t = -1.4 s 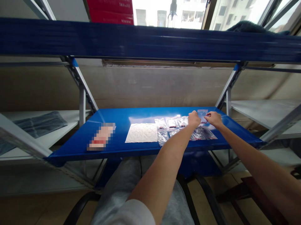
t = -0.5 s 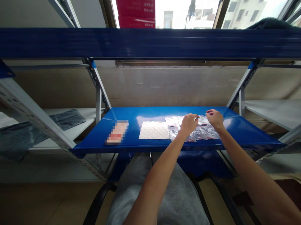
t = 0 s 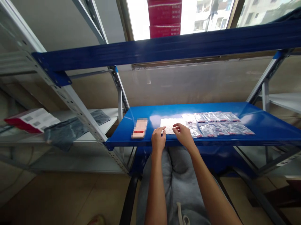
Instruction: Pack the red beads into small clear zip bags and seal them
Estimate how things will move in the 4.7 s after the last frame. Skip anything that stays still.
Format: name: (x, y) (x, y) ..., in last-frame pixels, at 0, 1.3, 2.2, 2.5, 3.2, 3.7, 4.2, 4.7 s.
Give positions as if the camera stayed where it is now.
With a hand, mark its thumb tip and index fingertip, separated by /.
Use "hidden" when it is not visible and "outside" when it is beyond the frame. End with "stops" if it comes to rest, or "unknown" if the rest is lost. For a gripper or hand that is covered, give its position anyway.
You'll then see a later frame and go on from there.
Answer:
small clear zip bag: (195, 131) (195, 131) (193, 130) (193, 130) (184, 127) (181, 126) stops
left hand: (164, 130)/(167, 126) (158, 128)/(160, 126) (195, 138)/(195, 139) (193, 135)/(193, 137) (181, 123)/(180, 117) (175, 124)/(177, 125) (178, 125)/(181, 124) (181, 128)/(181, 125)
right hand: (173, 129)/(172, 128) (173, 129)/(172, 130) (198, 133)/(199, 135) (195, 132)/(198, 134) (186, 130)/(187, 131) (185, 126)/(187, 122) (178, 124)/(180, 125) (181, 124)/(182, 128)

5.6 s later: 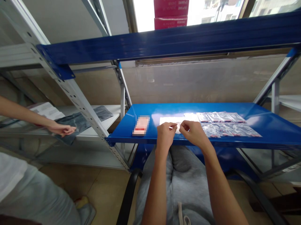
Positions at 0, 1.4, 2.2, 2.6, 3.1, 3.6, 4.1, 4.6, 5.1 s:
small clear zip bag: (178, 126) (162, 116) (163, 115) (163, 115) (163, 115) (164, 115) (165, 114) (169, 110) (168, 110)
left hand: (177, 127)/(179, 124) (162, 119)/(162, 115) (161, 120)/(163, 118) (161, 119)/(163, 117) (161, 119)/(163, 118) (161, 119)/(163, 119) (162, 118)/(163, 116) (159, 116)/(160, 114) (163, 114)/(163, 110)
right hand: (181, 127)/(183, 133) (168, 112)/(165, 114) (165, 114)/(165, 111) (167, 111)/(168, 111) (168, 110)/(169, 112) (168, 110)/(167, 110) (169, 114)/(168, 114) (171, 111)/(173, 110) (171, 110)/(174, 108)

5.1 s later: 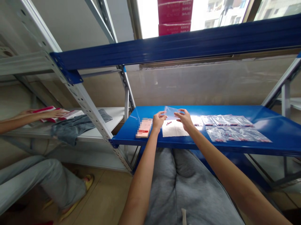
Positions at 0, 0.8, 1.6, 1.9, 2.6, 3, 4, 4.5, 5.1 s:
small clear zip bag: (197, 120) (197, 120) (191, 121) (189, 122) (183, 127) (182, 129) (180, 129) (178, 130) (176, 131)
left hand: (167, 116)/(166, 112) (164, 116)/(166, 112) (187, 120)/(186, 115) (186, 118)/(188, 116) (183, 123)/(185, 120) (180, 126)/(182, 122) (174, 127)/(178, 125) (174, 125)/(176, 123) (174, 127)/(171, 124)
right hand: (174, 113)/(178, 111) (169, 117)/(169, 115) (195, 123)/(191, 120) (191, 124)/(188, 123) (184, 119)/(183, 122) (182, 123)/(182, 127) (183, 127)/(182, 127) (179, 126)/(178, 127) (180, 131)/(181, 129)

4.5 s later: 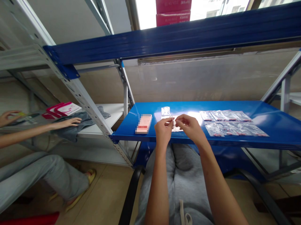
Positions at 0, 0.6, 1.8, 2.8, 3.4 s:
small clear zip bag: (175, 124) (174, 125) (166, 118) stops
left hand: (173, 121)/(175, 118) (172, 122)/(170, 119) (165, 120)/(164, 116) (166, 120)/(167, 119) (165, 121)/(164, 118)
right hand: (178, 121)/(177, 122) (178, 127)/(179, 125) (172, 112)/(172, 115) (173, 117)/(172, 113) (173, 118)/(172, 118)

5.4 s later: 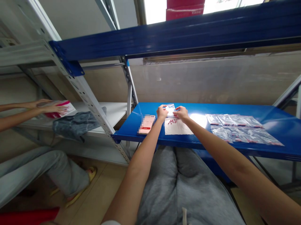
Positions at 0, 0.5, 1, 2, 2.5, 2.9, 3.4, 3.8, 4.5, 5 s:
small clear zip bag: (222, 134) (222, 134) (217, 133) (198, 127) (190, 128) (187, 127) (185, 128) (186, 126) (181, 127) (171, 121)
left hand: (167, 112)/(167, 106) (166, 109)/(168, 106) (213, 128)/(214, 124) (199, 126)/(200, 124) (187, 126)/(190, 128) (179, 123)/(182, 125) (180, 127)/(187, 124) (180, 124)/(182, 121) (174, 125)/(176, 120) (167, 125)/(166, 120)
right hand: (172, 112)/(176, 109) (176, 109)/(178, 110) (219, 132)/(217, 130) (197, 119)/(199, 127) (190, 127)/(190, 130) (190, 126)/(192, 130) (187, 125)/(191, 132) (189, 119)/(192, 124) (187, 124)/(187, 124) (179, 114)/(178, 117)

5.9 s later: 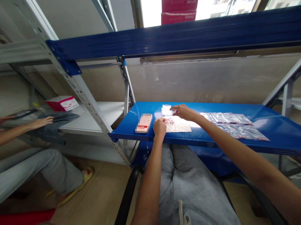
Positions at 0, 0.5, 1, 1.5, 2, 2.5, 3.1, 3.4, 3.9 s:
small clear zip bag: (166, 116) (168, 118) (169, 118) (179, 111) stops
small clear zip bag: (207, 116) (207, 116) (207, 116) (207, 116) (207, 116) (207, 116) (207, 116) (201, 121) (201, 122)
left hand: (166, 122)/(167, 120) (166, 122)/(167, 119) (168, 123)/(166, 119) (173, 119)/(173, 118) (171, 108)/(173, 107) (173, 107)/(177, 103) (193, 121)/(197, 117) (197, 123)/(199, 121) (203, 122)/(203, 125)
right hand: (173, 114)/(169, 112) (175, 120)/(174, 120) (175, 119)/(175, 120) (176, 116)/(177, 118) (184, 111)/(185, 106) (179, 111)/(181, 109) (200, 120)/(199, 116) (203, 125)/(201, 121) (200, 119)/(199, 123)

